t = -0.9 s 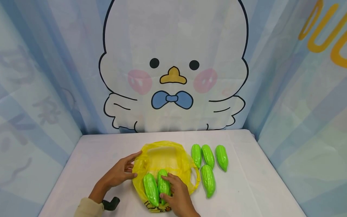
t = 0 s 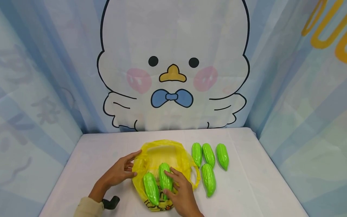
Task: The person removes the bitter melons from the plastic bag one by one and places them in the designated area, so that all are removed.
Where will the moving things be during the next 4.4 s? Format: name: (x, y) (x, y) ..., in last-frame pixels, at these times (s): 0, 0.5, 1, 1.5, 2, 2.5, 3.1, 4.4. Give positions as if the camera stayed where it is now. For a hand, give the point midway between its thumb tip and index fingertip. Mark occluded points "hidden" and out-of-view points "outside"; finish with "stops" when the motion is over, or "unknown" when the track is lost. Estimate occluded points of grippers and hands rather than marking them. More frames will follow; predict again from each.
green bitter melon: (166, 180) (169, 177) (176, 173) (191, 171) (206, 171) (217, 173) (222, 176) (220, 178)
right hand: (164, 179) (168, 176) (175, 173) (191, 170) (206, 170) (217, 170) (222, 173) (217, 169)

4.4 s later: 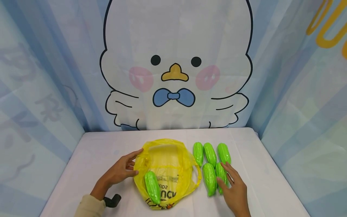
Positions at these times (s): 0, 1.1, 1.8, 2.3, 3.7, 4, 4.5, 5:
green bitter melon: (153, 187) (153, 187) (153, 187) (153, 186) (180, 169) (193, 166) (213, 166) (231, 168)
right hand: (219, 169) (159, 178) (151, 185) (151, 186) (179, 169) (192, 166) (213, 166) (231, 168)

